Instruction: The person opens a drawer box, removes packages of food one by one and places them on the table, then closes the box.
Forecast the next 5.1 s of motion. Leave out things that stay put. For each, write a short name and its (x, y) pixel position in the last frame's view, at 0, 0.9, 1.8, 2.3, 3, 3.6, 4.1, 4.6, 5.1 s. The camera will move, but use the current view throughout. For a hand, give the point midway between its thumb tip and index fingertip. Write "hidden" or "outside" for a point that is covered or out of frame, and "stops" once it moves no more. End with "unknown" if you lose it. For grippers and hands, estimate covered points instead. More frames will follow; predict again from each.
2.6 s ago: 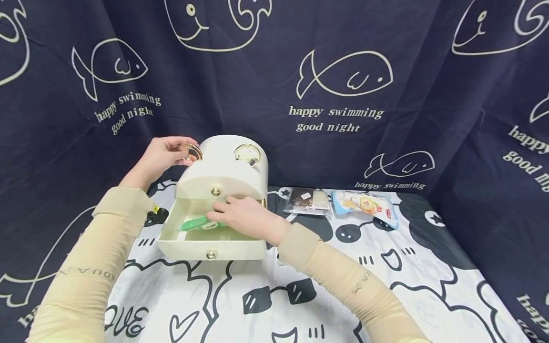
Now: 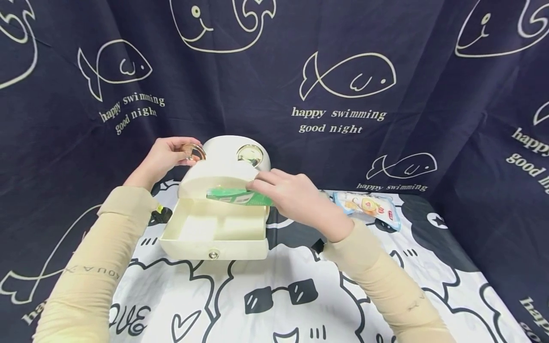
green snack packet: (239, 197) (279, 194) (305, 195) (309, 200) (305, 214) (305, 220) (306, 222) (306, 224) (306, 227)
right hand: (263, 187) (300, 188) (323, 191) (324, 199) (318, 215) (316, 220) (318, 221) (318, 224) (318, 230)

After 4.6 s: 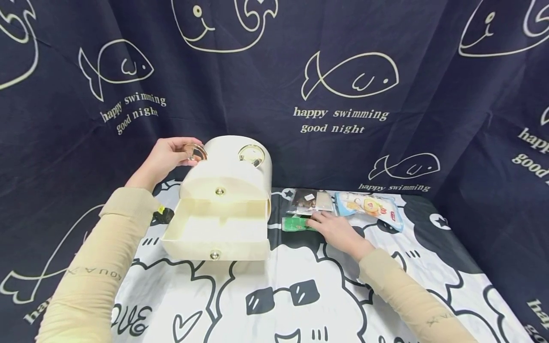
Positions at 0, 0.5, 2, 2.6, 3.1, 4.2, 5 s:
right hand: (320, 226) (319, 232) (310, 239) (285, 228) (263, 232) (227, 253) (218, 256)

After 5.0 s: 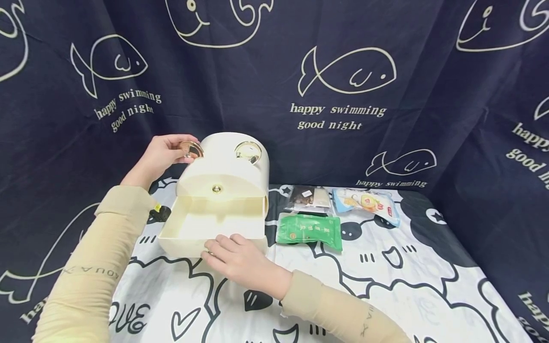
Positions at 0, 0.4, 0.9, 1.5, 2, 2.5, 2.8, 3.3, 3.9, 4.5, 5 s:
cream rectangular drawer with gold knob: (214, 232) (214, 231) (214, 231) (216, 226) (217, 223) (218, 219) (219, 217) (219, 214) (221, 209) stops
right hand: (213, 255) (212, 256) (213, 255) (215, 245) (216, 242) (217, 234) (219, 230) (219, 224) (221, 216) stops

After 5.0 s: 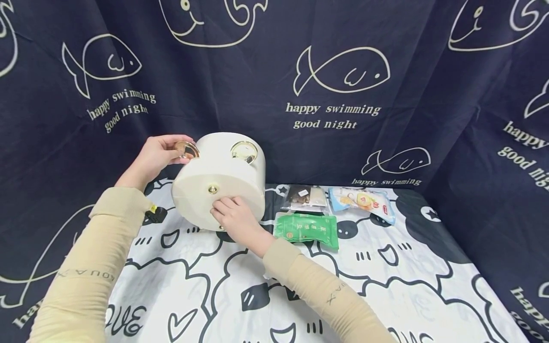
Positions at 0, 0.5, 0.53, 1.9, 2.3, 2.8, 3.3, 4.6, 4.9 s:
right hand: (218, 213) (217, 220) (218, 221) (222, 229) stops

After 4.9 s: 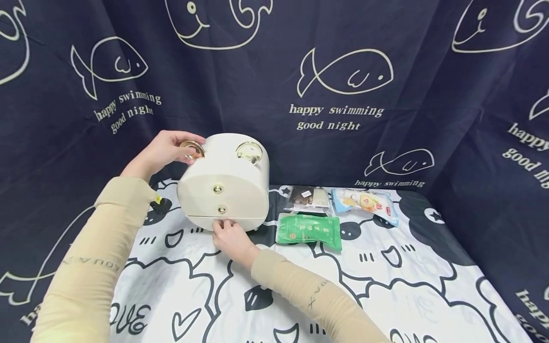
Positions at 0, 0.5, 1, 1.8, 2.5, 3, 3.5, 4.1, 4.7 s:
cream curved drawer with gold knob: (225, 224) (225, 226) (224, 229) (221, 234) (221, 240) stops
right hand: (222, 229) (222, 232) (223, 242) (217, 252) (215, 260) (214, 266) (218, 273) (217, 269) (224, 245)

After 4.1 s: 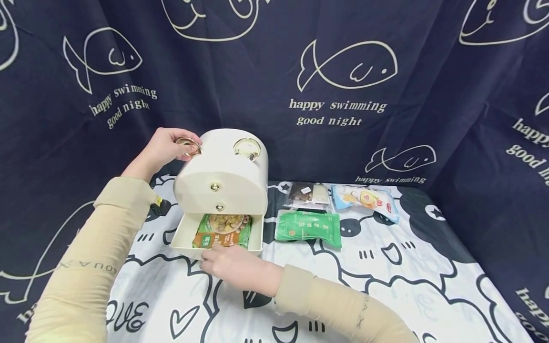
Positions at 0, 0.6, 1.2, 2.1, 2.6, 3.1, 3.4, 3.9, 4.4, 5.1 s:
right hand: (216, 267) (222, 242) (232, 241) (228, 243) (225, 242) (227, 240) (226, 230) (229, 225) (232, 221) (253, 217)

